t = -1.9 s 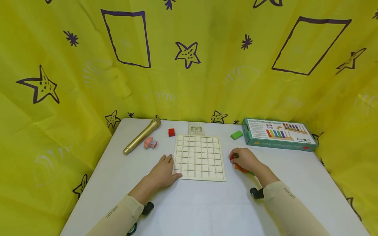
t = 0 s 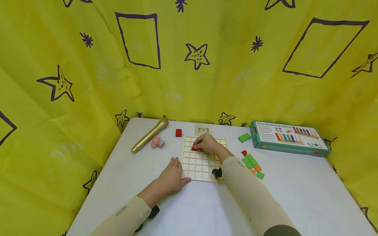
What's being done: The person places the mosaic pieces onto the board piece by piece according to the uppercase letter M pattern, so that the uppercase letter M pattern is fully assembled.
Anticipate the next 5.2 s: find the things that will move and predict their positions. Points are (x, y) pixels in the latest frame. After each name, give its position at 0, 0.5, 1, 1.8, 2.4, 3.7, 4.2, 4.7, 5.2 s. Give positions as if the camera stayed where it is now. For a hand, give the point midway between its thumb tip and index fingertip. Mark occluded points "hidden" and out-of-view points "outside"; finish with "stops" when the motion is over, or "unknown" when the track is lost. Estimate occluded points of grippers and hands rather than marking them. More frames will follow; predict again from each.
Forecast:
green square mosaic piece: (249, 157) (249, 157) (249, 157) (249, 157) hidden (249, 156) (247, 156) (239, 150) (219, 146)
right hand: (196, 148) (194, 149) (194, 149) (201, 142) (241, 151) (251, 157) (249, 157) (241, 150) (222, 145)

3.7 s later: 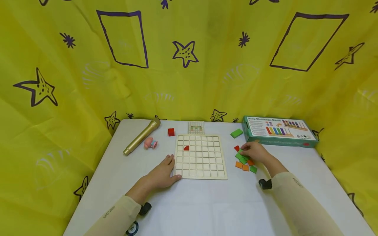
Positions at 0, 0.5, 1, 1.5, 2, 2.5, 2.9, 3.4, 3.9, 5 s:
green square mosaic piece: (242, 152) (239, 152) (231, 146) (212, 143) (197, 146) (193, 147) stops
right hand: (243, 153) (241, 153) (234, 146) (215, 142) (199, 145) (195, 146) (195, 148) (194, 148) (195, 146) (240, 152)

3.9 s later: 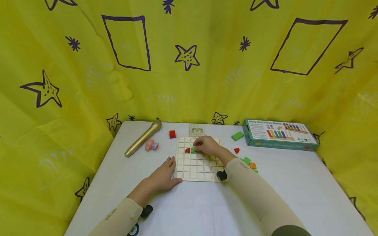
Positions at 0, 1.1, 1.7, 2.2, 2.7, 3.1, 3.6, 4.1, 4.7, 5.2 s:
orange square mosaic piece: (253, 165) (253, 165) (252, 164) (253, 165) (252, 164) (243, 155) (226, 148) (212, 146) (203, 149) (200, 150)
right hand: (196, 148) (241, 154) (251, 163) (254, 166) (254, 165) (245, 155) (228, 147) (214, 146) (204, 148) (202, 149)

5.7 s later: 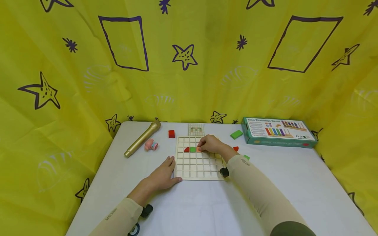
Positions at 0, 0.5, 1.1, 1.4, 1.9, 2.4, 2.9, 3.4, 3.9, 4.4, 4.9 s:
green square mosaic piece: (246, 157) (246, 157) (246, 157) (246, 157) (246, 157) (246, 158) (249, 158) (246, 156) (234, 151) (225, 148) (218, 147)
right hand: (201, 149) (201, 148) (216, 145) (229, 148) (244, 154) (249, 158) (250, 159) (250, 156) (237, 150) (228, 147) (221, 146)

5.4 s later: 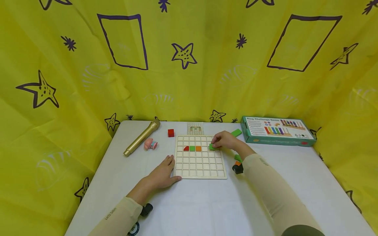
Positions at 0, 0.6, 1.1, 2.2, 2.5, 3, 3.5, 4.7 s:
green square mosaic piece: (212, 147) (206, 147) stops
right hand: (215, 146) (209, 147) (208, 147) (207, 149) (207, 149) (210, 145) (226, 143) (238, 150)

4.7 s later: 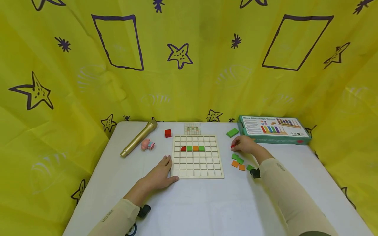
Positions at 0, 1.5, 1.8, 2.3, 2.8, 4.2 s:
red quarter-circle mosaic piece: (233, 146) (231, 142) (231, 141) (225, 144) (220, 144) (208, 148)
right hand: (235, 149) (232, 146) (232, 145) (227, 144) (222, 144) (210, 147)

